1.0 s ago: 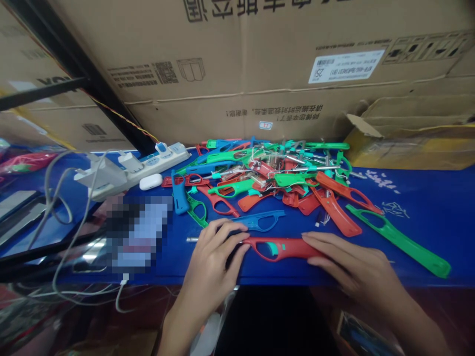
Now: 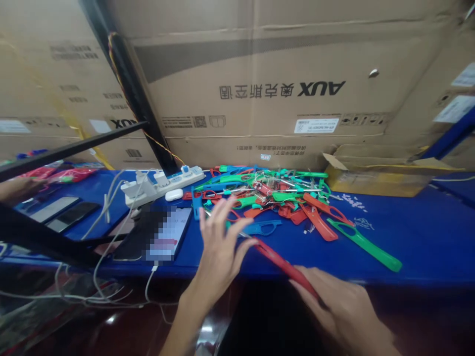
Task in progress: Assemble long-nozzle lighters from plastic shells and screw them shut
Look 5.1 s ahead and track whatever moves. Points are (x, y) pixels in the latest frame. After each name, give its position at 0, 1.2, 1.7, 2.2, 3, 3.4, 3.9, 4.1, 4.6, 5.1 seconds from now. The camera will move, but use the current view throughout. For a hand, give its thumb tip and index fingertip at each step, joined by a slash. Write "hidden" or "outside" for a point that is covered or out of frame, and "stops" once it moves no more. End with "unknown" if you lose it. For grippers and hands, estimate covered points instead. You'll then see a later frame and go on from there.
red long-nozzle lighter with green collar: (269, 253) (299, 252) (314, 282) (347, 327) (217, 263) (221, 240) (242, 230) (245, 229) (241, 225) (239, 213)
small screwdriver with dark red handle: hidden (339, 235) hidden hidden (284, 306) (276, 305) hidden hidden hidden (311, 266)
left hand: (252, 237)/(249, 222) (300, 266)/(302, 281) (322, 278)/(333, 271) (368, 342)/(363, 312) (204, 239)/(213, 233) (211, 240)/(242, 234) (241, 234)/(256, 222) (248, 231)/(257, 219) (241, 226)/(253, 219) (238, 213)/(249, 211)
right hand: (300, 282)/(294, 268) (312, 226)/(301, 228) (328, 261)/(304, 275) unknown

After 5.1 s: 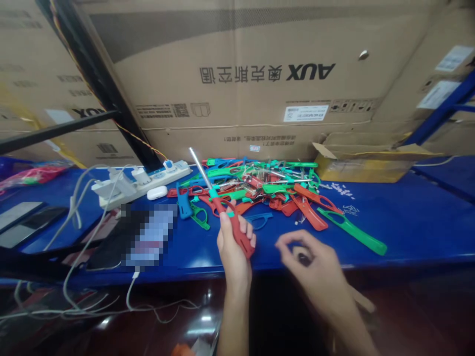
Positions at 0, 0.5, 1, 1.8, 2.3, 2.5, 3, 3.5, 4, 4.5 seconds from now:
red long-nozzle lighter with green collar: (226, 210) (219, 217) (221, 215) (204, 222) (211, 221) (214, 216) stops
small screwdriver with dark red handle: (303, 258) (272, 265) (274, 263) (263, 267) (277, 242) (269, 220) (267, 228) (266, 230) (268, 230) (268, 234)
left hand: (225, 210)/(238, 206) (214, 217)/(228, 207) (220, 218)/(240, 222) (201, 222)/(218, 212) (204, 218)/(219, 212) (208, 215)/(224, 217) (209, 216)/(224, 211) stops
right hand: (286, 245)/(286, 247) (255, 256)/(249, 259) (252, 256)/(249, 260) (243, 259)/(236, 255) (263, 243)/(256, 237) (284, 199)/(276, 201) (286, 203)/(277, 216) (283, 204)/(275, 213) (286, 204)/(278, 212) (275, 219)/(284, 213)

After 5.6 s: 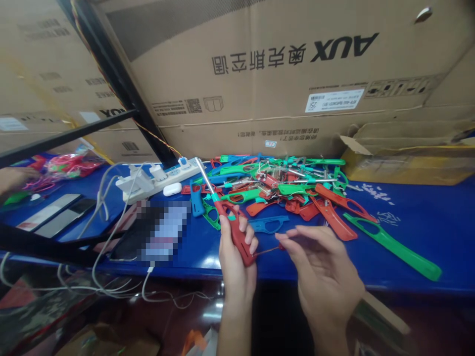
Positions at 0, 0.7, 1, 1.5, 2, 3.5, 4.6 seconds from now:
right hand: (286, 244)/(304, 228) (293, 246)/(297, 225) (297, 245)/(296, 223) (302, 242)/(298, 218) (296, 245)/(290, 227) (296, 251)/(293, 226) (287, 250)/(287, 243)

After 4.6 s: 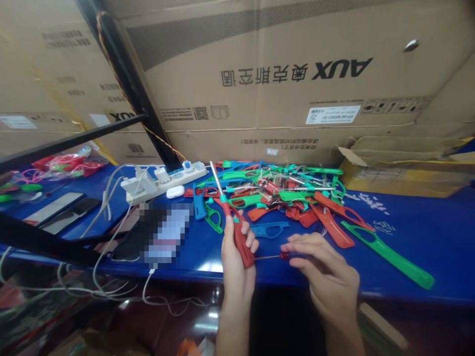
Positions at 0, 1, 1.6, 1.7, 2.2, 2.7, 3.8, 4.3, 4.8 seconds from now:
red long-nozzle lighter with green collar: (232, 219) (258, 220) (244, 221) (242, 223) (242, 223) (288, 233) (240, 256) (243, 252) (253, 245)
small screwdriver with dark red handle: (286, 255) (324, 253) (324, 253) (323, 254) (331, 271) hidden (312, 296) hidden hidden
left hand: (232, 213)/(241, 218) (262, 223)/(264, 226) (246, 221)/(258, 247) (247, 223)/(256, 247) (246, 222)/(256, 245) (266, 243)/(291, 246) unknown
right hand: (289, 254)/(289, 247) (345, 229)/(331, 234) (345, 228)/(330, 232) (345, 228)/(329, 232) (328, 227)/(314, 233) (274, 248)/(280, 230) (251, 270)/(252, 255) (253, 265)/(256, 253) (261, 262)/(265, 245)

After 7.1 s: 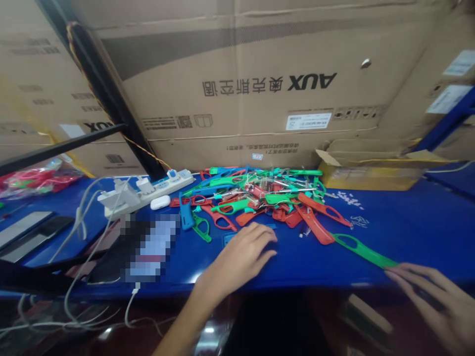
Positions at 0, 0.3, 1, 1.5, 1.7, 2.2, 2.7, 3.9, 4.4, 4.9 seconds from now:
small screwdriver with dark red handle: hidden hidden hidden (360, 202) (356, 222) (343, 279) (264, 338) (326, 331) (302, 286) (285, 253)
green lighter shell half: hidden (354, 260) (337, 252) stops
red lighter shell half: (324, 211) (324, 211) (320, 208) (320, 208) (316, 186) (284, 254) (270, 253) stops
red lighter shell half: (316, 225) (311, 227) (295, 218) stops
left hand: (278, 253)/(282, 245) (312, 266)/(314, 259) (300, 251)/(301, 238) (297, 245)/(298, 232) (294, 242)/(296, 229) (276, 275)/(276, 249) (229, 192)/(229, 190) (236, 261)/(240, 255) (237, 256)/(240, 251) (237, 253)/(241, 247)

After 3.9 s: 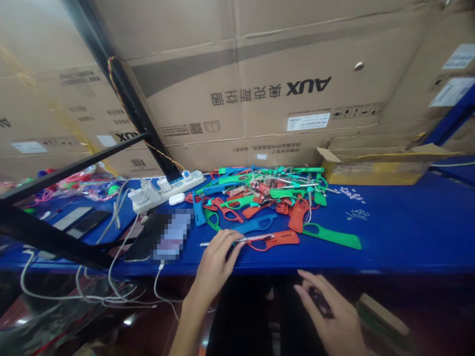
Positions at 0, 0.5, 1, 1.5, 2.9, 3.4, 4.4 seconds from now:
small screwdriver with dark red handle: (319, 302) (300, 266) (285, 240) (285, 241) (286, 238) (288, 243) (288, 244)
metal nozzle tube with wires: (232, 241) (235, 240) (237, 239) (236, 242) (219, 249) (218, 246) (219, 241)
left hand: (242, 245)/(245, 240) (243, 241)/(246, 238) (243, 239)/(247, 235) (244, 242)/(248, 238) (262, 237)/(264, 238) (262, 239)/(264, 242) (263, 240)/(268, 240)
right hand: (300, 289)/(297, 274) (273, 230)/(270, 229) (268, 243)/(270, 234) (270, 249)/(269, 238) (271, 240)/(273, 236) (275, 239)/(273, 242) (278, 241)/(271, 242)

